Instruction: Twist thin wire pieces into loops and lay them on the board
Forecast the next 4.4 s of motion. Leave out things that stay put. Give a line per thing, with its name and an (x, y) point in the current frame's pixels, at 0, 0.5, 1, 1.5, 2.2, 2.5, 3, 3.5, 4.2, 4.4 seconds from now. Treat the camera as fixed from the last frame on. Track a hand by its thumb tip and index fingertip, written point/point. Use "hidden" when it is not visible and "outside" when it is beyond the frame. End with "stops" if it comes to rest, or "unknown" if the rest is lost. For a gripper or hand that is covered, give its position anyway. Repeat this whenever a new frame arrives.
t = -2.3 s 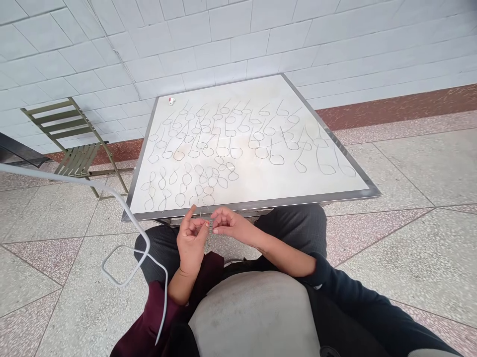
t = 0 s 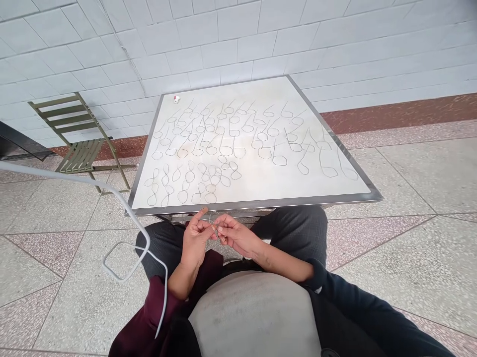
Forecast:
thin wire twisted into a figure eight: (215, 227) (215, 224) (215, 223) (217, 220) (216, 224) (216, 223) (221, 221) stops
left hand: (215, 224)/(207, 209) (218, 228)/(208, 209) (216, 222)/(207, 208) (212, 220)/(207, 206) (215, 221)/(208, 209) (216, 221)/(207, 207) (221, 225)/(210, 204) (224, 227)/(217, 208) (222, 229)/(212, 206) (223, 226)/(211, 206)
right hand: (218, 228)/(217, 224) (217, 223)/(215, 227) (217, 225)/(217, 223) (221, 221)/(220, 218) (217, 228)/(212, 221) (217, 224)/(213, 219) (223, 214)/(219, 216) stops

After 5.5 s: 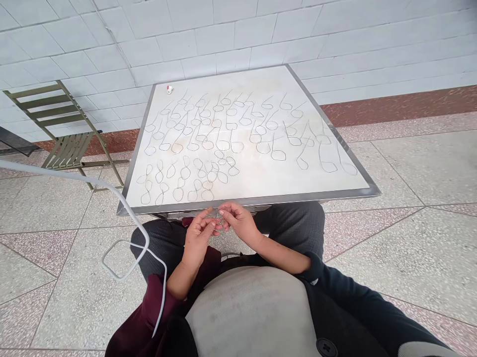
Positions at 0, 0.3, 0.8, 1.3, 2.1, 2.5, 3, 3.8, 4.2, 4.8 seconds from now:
thin wire twisted into a figure eight: (218, 216) (216, 216) (216, 217) (219, 216) (232, 189) (228, 188) (222, 184) stops
left hand: (215, 221)/(213, 209) (214, 221)/(212, 210) (212, 220)/(211, 210) (213, 220)/(211, 210) (221, 223)/(219, 215) (221, 224)/(220, 215) (220, 224)/(219, 216) (220, 224)/(219, 216) (221, 224)/(219, 217) (223, 225)/(223, 222)
right hand: (220, 212)/(219, 210) (219, 214)/(216, 208) (220, 217)/(218, 211) (222, 212)/(221, 209) (230, 190)/(232, 188) (234, 190)/(232, 186) (238, 208)/(236, 201) (231, 203)/(227, 202) (243, 214)/(237, 211) (276, 176)/(269, 174)

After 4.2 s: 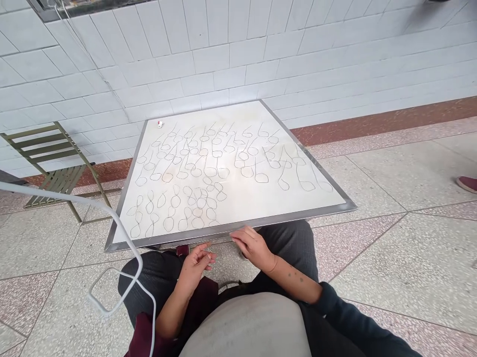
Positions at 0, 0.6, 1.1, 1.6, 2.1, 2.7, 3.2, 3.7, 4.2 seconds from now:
thin wire with looped end: (260, 176) (260, 176) (261, 173) (268, 165) (226, 232) (218, 241) (215, 244) stops
left hand: (213, 253)/(212, 245) (217, 254)/(217, 249) (226, 252)/(232, 249) (225, 251)/(229, 247) (217, 244)/(217, 232) (208, 242)/(214, 230) (211, 242)/(215, 233) (205, 242)/(208, 235) (208, 243)/(211, 236)
right hand: (235, 240)/(228, 237) (261, 201)/(255, 199) (268, 174)/(267, 175) (274, 176)/(273, 174) (231, 233)/(232, 234) (220, 243)/(223, 244) (216, 246)/(221, 247) stops

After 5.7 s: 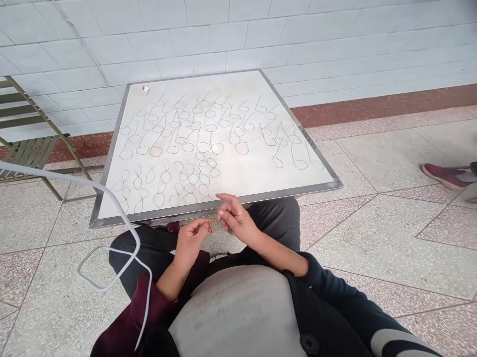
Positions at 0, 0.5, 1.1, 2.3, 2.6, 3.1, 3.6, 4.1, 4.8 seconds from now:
thin wire with looped end: (215, 219) (213, 221) (211, 221) (209, 219) (210, 218) (211, 219) (206, 221) stops
left hand: (210, 224)/(214, 222) (211, 226)/(202, 203) (210, 227)/(205, 207) (210, 226)/(206, 209) (209, 226)/(204, 208) (208, 226)/(208, 212) (203, 222)/(197, 207) stops
right hand: (220, 212)/(213, 200) (222, 218)/(213, 216) (221, 219)/(211, 222) (219, 217)/(211, 219) (219, 213)/(213, 214) (220, 217)/(211, 218) (211, 223)/(211, 218) (206, 225)/(206, 224) (206, 223)/(209, 224)

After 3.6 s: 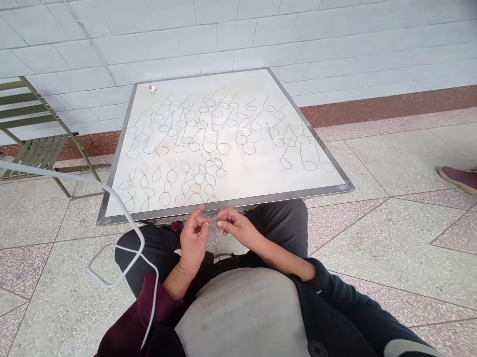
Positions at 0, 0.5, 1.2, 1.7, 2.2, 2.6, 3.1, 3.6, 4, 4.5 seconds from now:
left hand: (209, 222)/(203, 207) (206, 220)/(198, 206) (209, 221)/(201, 207) (208, 220)/(201, 208) (207, 219)/(201, 208) (212, 220)/(205, 209) (213, 221)/(207, 209) (223, 229)/(210, 207) (220, 228)/(209, 207) (214, 223)/(208, 209)

